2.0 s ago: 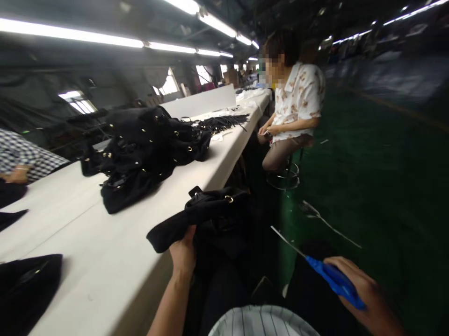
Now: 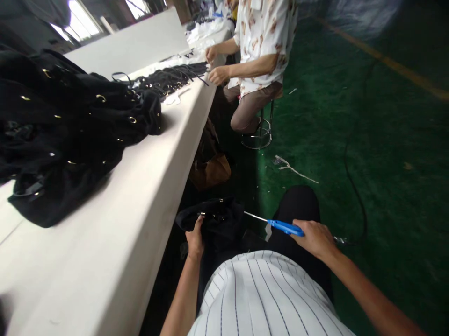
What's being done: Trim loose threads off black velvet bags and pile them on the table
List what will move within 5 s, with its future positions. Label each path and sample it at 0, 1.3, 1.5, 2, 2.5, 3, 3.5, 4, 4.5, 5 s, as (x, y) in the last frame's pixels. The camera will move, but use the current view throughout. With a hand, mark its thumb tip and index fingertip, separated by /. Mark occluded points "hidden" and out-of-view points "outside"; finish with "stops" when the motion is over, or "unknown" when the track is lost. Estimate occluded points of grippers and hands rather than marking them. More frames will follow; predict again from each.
blue air blow gun with metal nozzle: (286, 228) (280, 227) (275, 220) (264, 214) (283, 206) (289, 204) (274, 212) (272, 220) (280, 236) (268, 230)
black velvet bag with gold eyelets: (216, 222) (231, 231) (232, 233) (234, 233) (229, 230) (224, 227) (196, 229) (202, 222) (208, 204) (206, 204)
left hand: (201, 216)/(198, 214) (235, 244)/(239, 241) (237, 245)/(242, 240) (248, 245)/(244, 241) (231, 255)/(234, 246) (222, 247)/(224, 239) (176, 233)/(176, 231) (179, 222)/(182, 220) (195, 207)/(199, 204) (191, 214)/(193, 211)
right hand: (292, 234)/(294, 237) (290, 223)/(293, 226) (283, 220)/(286, 223) (273, 216)/(276, 219) (290, 212)/(294, 215) (296, 214)/(298, 217) (280, 220)/(283, 223) (280, 223)/(284, 227) (289, 231)/(292, 235) (277, 224)/(280, 228)

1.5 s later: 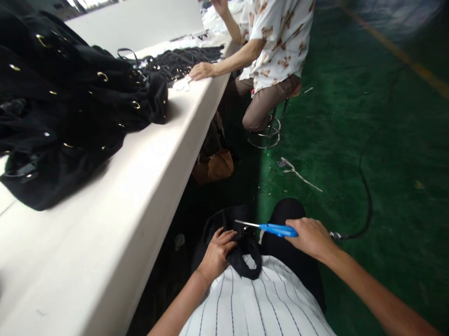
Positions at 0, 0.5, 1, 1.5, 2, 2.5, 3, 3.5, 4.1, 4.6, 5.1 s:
blue air blow gun with metal nozzle: (279, 230) (268, 222) (289, 216) (296, 214) (279, 220) (275, 229) (282, 247) (271, 240) (279, 224) (273, 242) (275, 253)
black velvet bag with gold eyelets: (232, 237) (233, 236) (229, 234) (224, 230) (195, 228) (201, 221) (209, 202) (207, 202) (209, 210) (216, 214) (219, 214)
left hand: (236, 250)/(241, 245) (247, 251)/(244, 246) (229, 260)/(232, 252) (221, 252)/(224, 243) (174, 231)/(174, 229) (178, 220)/(181, 218) (195, 204)/(200, 202) (191, 211)/(193, 208) (192, 215)/(195, 213) (199, 215)/(202, 213) (204, 211)/(207, 211)
right hand: (288, 231)/(291, 235) (278, 225)/(281, 229) (297, 224)/(300, 227) (301, 226)/(303, 229) (284, 230)/(287, 234) (283, 233)/(287, 237) (293, 243)/(296, 248) (281, 235)/(283, 239) (284, 227)/(287, 231) (285, 237)/(285, 240) (287, 248)/(284, 249)

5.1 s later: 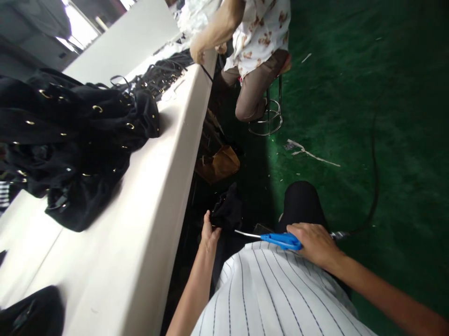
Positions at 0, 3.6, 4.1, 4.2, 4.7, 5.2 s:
blue air blow gun with metal nozzle: (283, 241) hidden hidden hidden (308, 206) (286, 221)
black velvet bag with gold eyelets: (81, 201) (46, 250) (72, 236) (79, 225) (193, 196) (216, 207)
left hand: (211, 211)/(214, 210) (76, 244)/(66, 249) (83, 225)/(83, 220) (90, 219)/(87, 215) (176, 195)/(175, 194) (215, 206)/(205, 208)

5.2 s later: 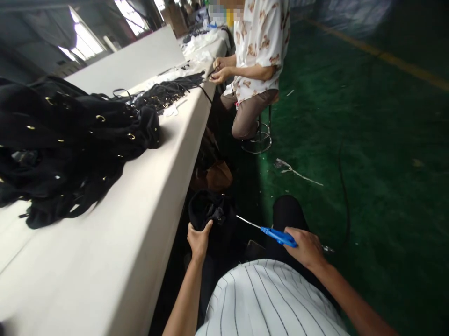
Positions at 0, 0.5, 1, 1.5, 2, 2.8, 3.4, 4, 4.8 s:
blue air blow gun with metal nozzle: (280, 236) (272, 232) (290, 237) (269, 243) (253, 238) (253, 237) (284, 232) (294, 245) (301, 236)
black velvet bag with gold eyelets: (213, 220) (205, 224) (232, 251) (228, 249) (223, 249) (226, 241) (228, 248) (229, 247) (225, 232)
left hand: (210, 220)/(200, 221) (205, 230)/(193, 230) (229, 263)/(237, 266) (229, 261)/(238, 261) (232, 258)/(239, 260) (236, 251)/(244, 245) (230, 265)/(234, 257) (228, 262)/(235, 253) (218, 247)/(211, 232)
right hand: (285, 244)/(284, 246) (280, 234)/(284, 237) (294, 239)/(301, 245) (276, 239)/(281, 245) (261, 230)/(264, 235) (263, 228)/(265, 233) (293, 233)/(297, 238) (308, 246)/(311, 252) (314, 240)/(318, 245)

